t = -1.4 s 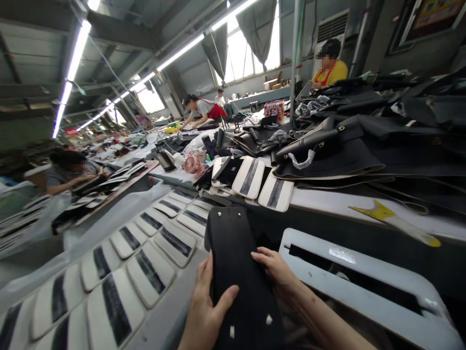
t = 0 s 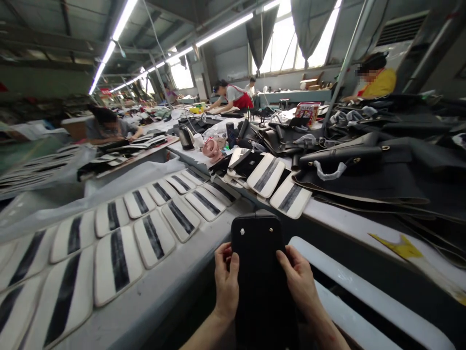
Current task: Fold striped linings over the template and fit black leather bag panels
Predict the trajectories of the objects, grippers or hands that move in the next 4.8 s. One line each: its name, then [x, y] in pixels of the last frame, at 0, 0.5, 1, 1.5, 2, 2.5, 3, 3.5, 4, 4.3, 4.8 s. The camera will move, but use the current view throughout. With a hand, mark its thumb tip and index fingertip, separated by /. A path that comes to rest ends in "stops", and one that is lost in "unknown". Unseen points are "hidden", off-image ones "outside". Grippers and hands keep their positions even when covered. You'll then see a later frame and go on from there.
black leather bag with studded base panel: [262, 286] [258, 285] [256, 284] [250, 285] [249, 288] [255, 291] [251, 285] [264, 294] [261, 311] [261, 316] [259, 286]
left hand: [232, 252]/[230, 242] [245, 211]/[251, 218] [252, 216]/[260, 224] [258, 235]/[262, 227] [257, 239]/[268, 224] [262, 248]/[277, 235] [263, 249]/[277, 230] [264, 247]/[276, 231] [263, 249]/[275, 233] [262, 248]/[273, 231] [254, 225]/[263, 223]
right hand: [276, 252]/[277, 260] [283, 260]/[278, 260] [273, 244]/[278, 224] [265, 248]/[262, 258] [262, 250]/[251, 244] [268, 282]/[254, 278] [265, 268]/[254, 266] [271, 338]/[255, 336] outside outside [280, 276]/[282, 270]

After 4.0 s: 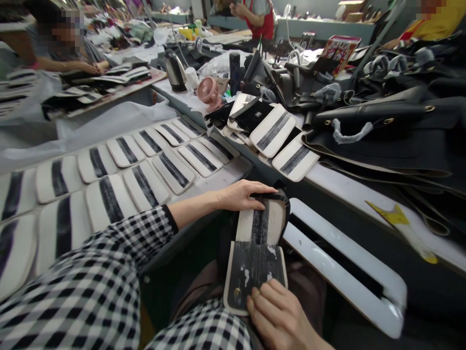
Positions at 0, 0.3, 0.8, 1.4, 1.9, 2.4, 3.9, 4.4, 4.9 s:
black leather bag with studded base panel: [256, 261] [255, 264] [255, 239] [250, 234] stops
left hand: [264, 207]/[279, 192] [262, 206]/[277, 191] [257, 182]/[266, 181] [222, 210]/[227, 189] [234, 205]/[225, 192] [243, 203]/[233, 190] [224, 198]/[229, 196] [226, 202]/[230, 195] [233, 192]/[237, 185]
right hand: [254, 309]/[247, 314] [249, 320]/[248, 331] [277, 232]/[279, 227] [275, 225]/[277, 235] [265, 224]/[273, 229] [269, 220]/[273, 228] [273, 207]/[270, 212] [276, 212]/[278, 207] [272, 216]/[292, 194]

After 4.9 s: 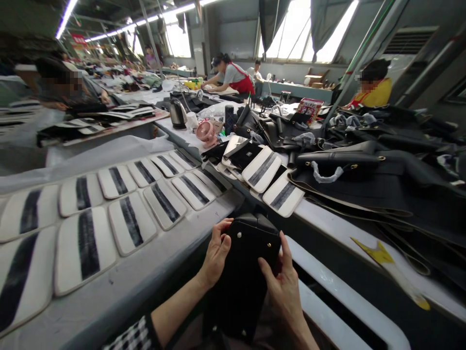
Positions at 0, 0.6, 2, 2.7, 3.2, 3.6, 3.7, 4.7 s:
left hand: [226, 234]/[230, 225] [242, 224]/[243, 222] [244, 232]/[253, 222] [261, 238]/[259, 231] [256, 245]/[262, 233] [252, 242]/[259, 235] [252, 241]/[258, 234] [220, 216]/[227, 218]
right hand: [264, 260]/[282, 235] [262, 254]/[266, 242] [256, 260]/[259, 261] [258, 254]/[260, 263] [256, 253]/[261, 264] [254, 251]/[260, 262] [254, 251]/[260, 262] [260, 244]/[262, 251]

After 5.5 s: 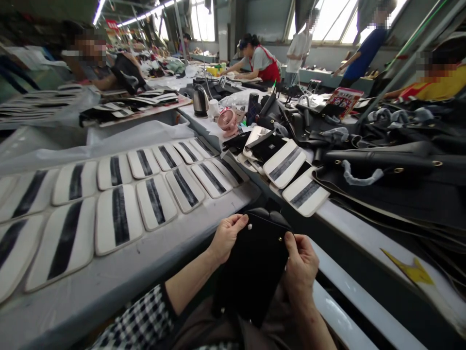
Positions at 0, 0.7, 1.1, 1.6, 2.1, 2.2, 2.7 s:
black leather bag with studded base panel: [252, 268] [252, 263] [256, 254] [245, 262] [245, 266] [243, 267] [229, 264]
left hand: [249, 217]/[249, 225] [249, 233]/[251, 237] [247, 228]/[252, 231] [237, 223]/[241, 219] [233, 226]/[237, 222] [232, 227]/[235, 222] [219, 223]/[221, 219]
right hand: [289, 232]/[287, 243] [287, 226]/[289, 224] [231, 264]/[245, 238] [250, 246]/[263, 224] [266, 250]/[267, 251] [266, 249]/[265, 256] [251, 260]/[256, 253]

